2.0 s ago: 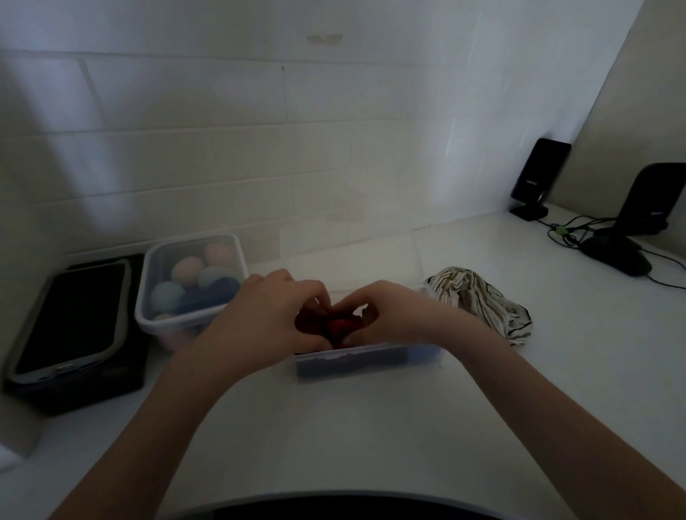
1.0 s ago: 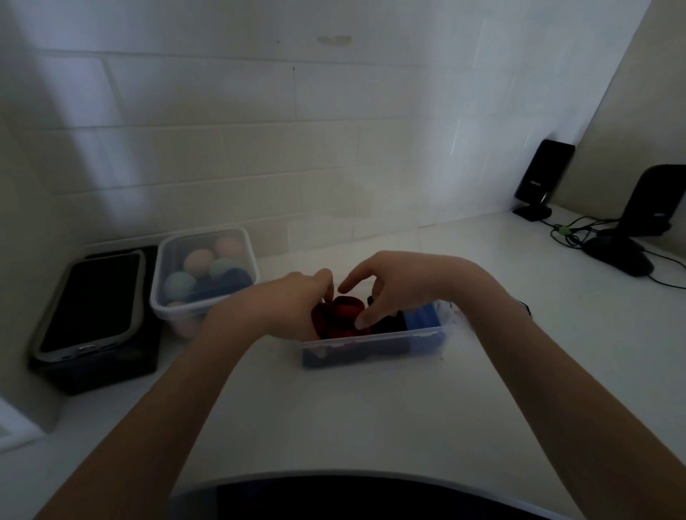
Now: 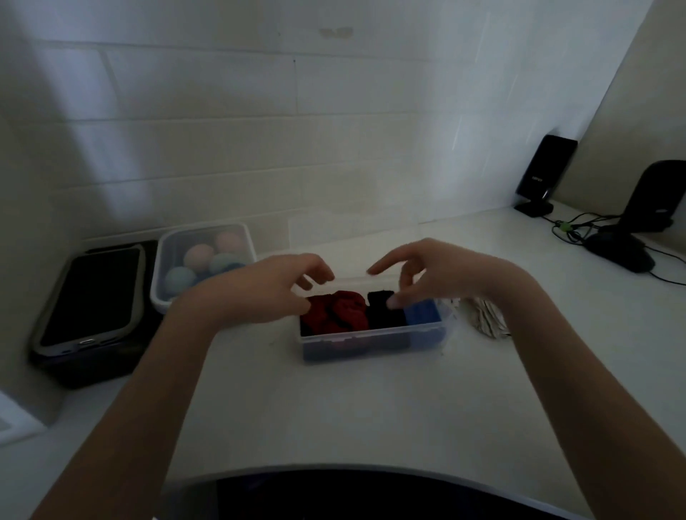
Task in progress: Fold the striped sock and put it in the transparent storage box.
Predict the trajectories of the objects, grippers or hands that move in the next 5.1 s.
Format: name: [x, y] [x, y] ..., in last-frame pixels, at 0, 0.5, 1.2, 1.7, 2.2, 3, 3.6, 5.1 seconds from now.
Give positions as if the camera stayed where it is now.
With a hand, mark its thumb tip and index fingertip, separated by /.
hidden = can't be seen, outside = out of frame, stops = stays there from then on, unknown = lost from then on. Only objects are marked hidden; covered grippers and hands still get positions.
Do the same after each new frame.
striped sock: [485, 315] [465, 292] [433, 246] [425, 228] [423, 239] [412, 272] [413, 252] [407, 306]
left hand: [312, 303]/[335, 279] [370, 270]/[373, 227] [375, 196]/[370, 214] [409, 199]/[366, 146] [379, 211]/[376, 224] [395, 215]/[410, 238] [385, 251]/[393, 244] [366, 322]/[384, 293]
right hand: [386, 306]/[369, 277] [443, 259]/[447, 265] [458, 187]/[451, 231] [419, 217]/[428, 237] [406, 212]/[392, 209] [400, 245]/[373, 230] [425, 226]/[443, 197] [432, 315]/[411, 291]

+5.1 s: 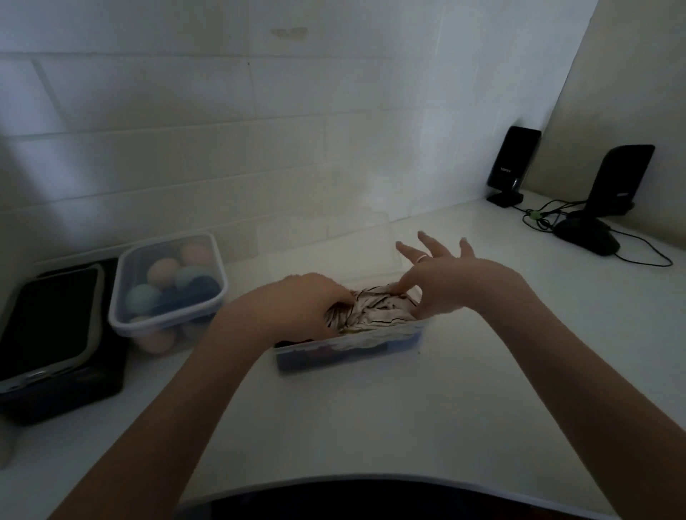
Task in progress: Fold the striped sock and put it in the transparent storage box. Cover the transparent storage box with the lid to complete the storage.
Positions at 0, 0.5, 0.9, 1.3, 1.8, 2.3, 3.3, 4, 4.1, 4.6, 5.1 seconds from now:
transparent box lid: [331, 249] [331, 249] [331, 249] [331, 249] [331, 249] [331, 249] [331, 249] [331, 249] [331, 249] [344, 244] [353, 310]
left hand: [341, 327]/[358, 295] [343, 328]/[362, 296] [349, 313]/[368, 325] [365, 325]/[363, 291] [349, 322]/[361, 281] [352, 327]/[363, 277] [363, 327]/[364, 295] [316, 297]/[333, 280] [286, 277]/[299, 246] [264, 261]/[268, 240] [305, 305]/[315, 287]
right hand: [407, 314]/[386, 291] [407, 309]/[392, 297] [399, 300]/[384, 274] [379, 326]/[369, 301] [376, 330]/[370, 307] [405, 314]/[390, 295] [403, 317]/[381, 303] [405, 306]/[376, 289] [401, 265]/[377, 263] [435, 234]/[398, 233] [399, 289]/[391, 257]

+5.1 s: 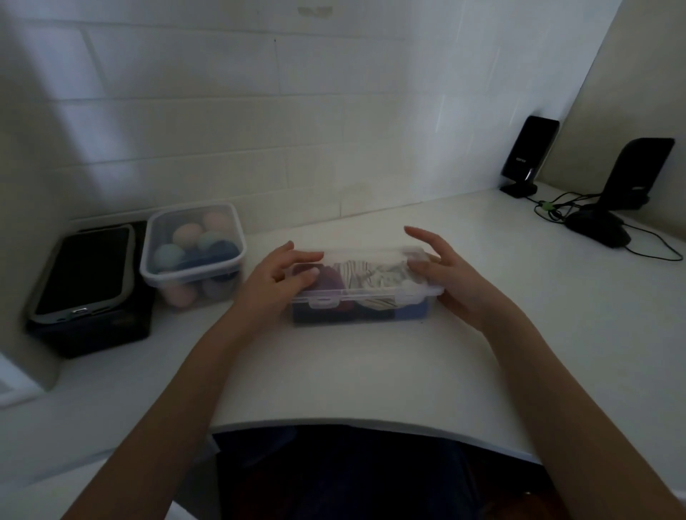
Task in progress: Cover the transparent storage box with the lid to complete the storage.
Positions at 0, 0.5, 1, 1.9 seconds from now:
transparent storage box: [362, 297] [362, 297] [345, 276] [303, 221]
transparent box lid: [362, 273] [361, 271] [342, 252] [303, 209]
left hand: [317, 271]/[327, 255] [334, 277]/[333, 254] [343, 279]/[335, 235] [296, 226]/[283, 206]
right hand: [407, 262]/[400, 233] [408, 250]/[396, 250] [359, 273]/[350, 248] [310, 225]/[311, 207]

